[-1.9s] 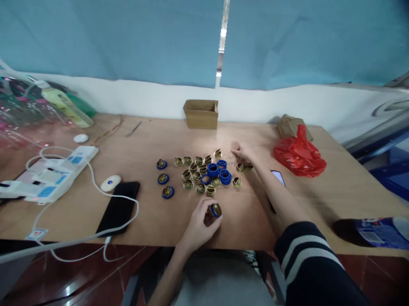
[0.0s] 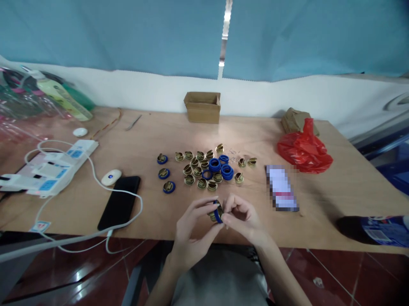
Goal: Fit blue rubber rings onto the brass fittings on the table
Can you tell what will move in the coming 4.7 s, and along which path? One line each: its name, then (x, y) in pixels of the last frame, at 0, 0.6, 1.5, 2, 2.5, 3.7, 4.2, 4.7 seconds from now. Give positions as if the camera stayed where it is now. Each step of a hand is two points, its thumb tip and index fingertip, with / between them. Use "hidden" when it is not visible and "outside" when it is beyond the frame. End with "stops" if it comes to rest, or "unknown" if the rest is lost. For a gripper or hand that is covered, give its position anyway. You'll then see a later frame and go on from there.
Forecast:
brass fitting with blue ring: (217, 213) (217, 216) (216, 217) (215, 213) (215, 211) (216, 211) (217, 210) (196, 206)
left hand: (218, 222)/(217, 208) (219, 225)/(218, 211) (218, 224)/(220, 206) (214, 220)/(217, 202) (208, 220)/(208, 213) (216, 220)/(203, 204) (218, 219)/(210, 204) (199, 207)/(198, 195)
right hand: (223, 216)/(228, 217) (221, 222)/(227, 221) (218, 226)/(225, 221) (217, 224)/(223, 219) (218, 215)/(221, 225) (213, 220)/(217, 204) (216, 204)/(219, 200) (237, 196)/(238, 196)

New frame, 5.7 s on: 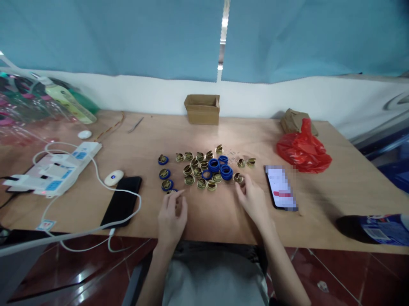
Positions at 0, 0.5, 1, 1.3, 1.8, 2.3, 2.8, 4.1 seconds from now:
brass fitting: (212, 185) (212, 186) (220, 200) (225, 203) (224, 203) (223, 202) (224, 204) (225, 206)
blue rubber ring: (226, 171) (226, 170) (224, 190) (225, 203) (224, 202) (223, 202) (224, 204) (225, 206)
left hand: (183, 199)/(184, 192) (212, 197)/(213, 189) (215, 205)/(218, 200) (213, 209)/(216, 201) (216, 207)/(220, 194) (214, 207)/(220, 195) (214, 205)/(218, 198) (218, 209)/(222, 202)
right hand: (237, 184)/(236, 178) (226, 174)/(224, 172) (226, 196)/(224, 194) (228, 210)/(228, 202) (224, 208)/(222, 196) (222, 208)/(221, 192) (222, 211)/(222, 198) (231, 201)/(229, 197)

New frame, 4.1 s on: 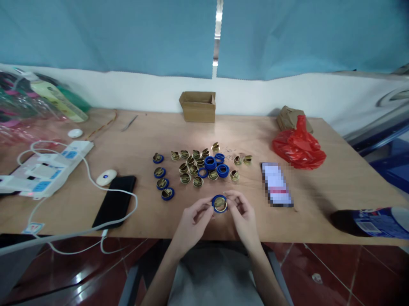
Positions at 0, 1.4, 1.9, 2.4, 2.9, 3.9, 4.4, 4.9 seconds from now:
brass fitting: (220, 204) (207, 200) (205, 202) (206, 203) (211, 204) stops
blue rubber ring: (219, 203) (207, 199) (205, 201) (206, 201) (211, 203) (209, 201) (212, 203) (211, 203)
left hand: (214, 207)/(217, 200) (213, 206)/(206, 194) (211, 209)/(203, 197) (211, 210)/(205, 197) (216, 212)/(209, 199) (216, 208)/(207, 196) (214, 207)/(212, 197) (215, 207)/(210, 197)
right hand: (226, 199)/(224, 195) (245, 176)/(243, 174) (228, 157)/(227, 155) (230, 155)/(229, 156) (230, 152)/(229, 154) (222, 190)/(225, 201) (215, 193)/(219, 204) (212, 197)/(221, 206)

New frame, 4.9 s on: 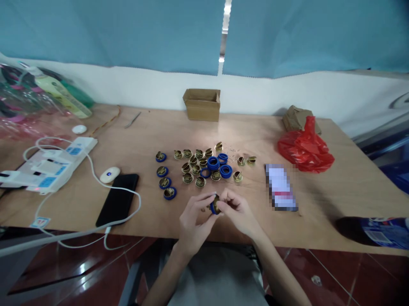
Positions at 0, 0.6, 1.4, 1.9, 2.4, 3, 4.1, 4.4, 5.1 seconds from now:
brass fitting: (215, 206) (217, 208) (212, 208) (216, 204) (211, 204) (208, 206) (181, 196) hidden hidden
blue rubber ring: (215, 206) (216, 208) (212, 208) (214, 204) (214, 204) (211, 204) (181, 196) hidden hidden
brass fitting: (187, 178) (187, 178) (187, 178) (187, 178) (187, 178) (187, 178) (187, 178) (188, 177) (196, 182)
left hand: (218, 210)/(214, 199) (221, 213)/(214, 199) (213, 212)/(215, 200) (219, 212)/(213, 196) (211, 210)/(215, 195) (210, 209)/(211, 195) (186, 194)/(184, 187) (187, 181)/(190, 175) (191, 182)/(186, 185)
right hand: (217, 200)/(225, 208) (218, 200)/(224, 210) (218, 199)/(219, 208) (223, 207)/(221, 213) (216, 213)/(217, 214) (219, 204)/(222, 207) (219, 203)/(222, 210) (221, 203)/(224, 211) (244, 159)/(242, 158)

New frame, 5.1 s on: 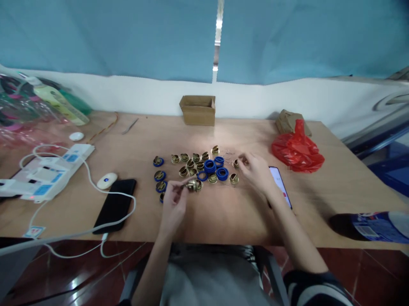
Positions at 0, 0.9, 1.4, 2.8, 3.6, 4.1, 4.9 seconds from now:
brass fitting: (192, 184) (211, 202) (210, 203) (206, 202) (210, 207) stops
left hand: (188, 185)/(184, 188) (208, 204)/(209, 195) (208, 205)/(208, 195) (204, 206)/(205, 195) (211, 212)/(213, 202) stops
right hand: (239, 161)/(237, 160) (227, 149)/(227, 150) (231, 152)/(228, 152) (220, 195)/(222, 202) (215, 202)/(217, 209) (212, 204)/(217, 212) (213, 206)/(217, 214)

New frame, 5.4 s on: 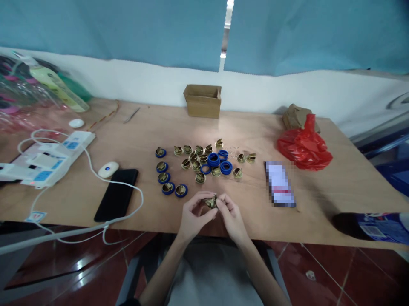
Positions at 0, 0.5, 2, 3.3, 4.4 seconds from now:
brass fitting: (212, 202) (213, 201) (210, 201) (176, 174) hidden
brass fitting: (186, 163) (186, 163) (186, 163) (186, 163) (194, 171)
left hand: (216, 210)/(213, 198) (212, 202)/(212, 195) (207, 207)/(207, 198) (182, 175)/(181, 174) (198, 177)/(195, 166)
right hand: (217, 199)/(219, 209) (219, 199)/(219, 202) (211, 213)/(207, 210) (224, 204)/(221, 207) (238, 170)/(235, 170)

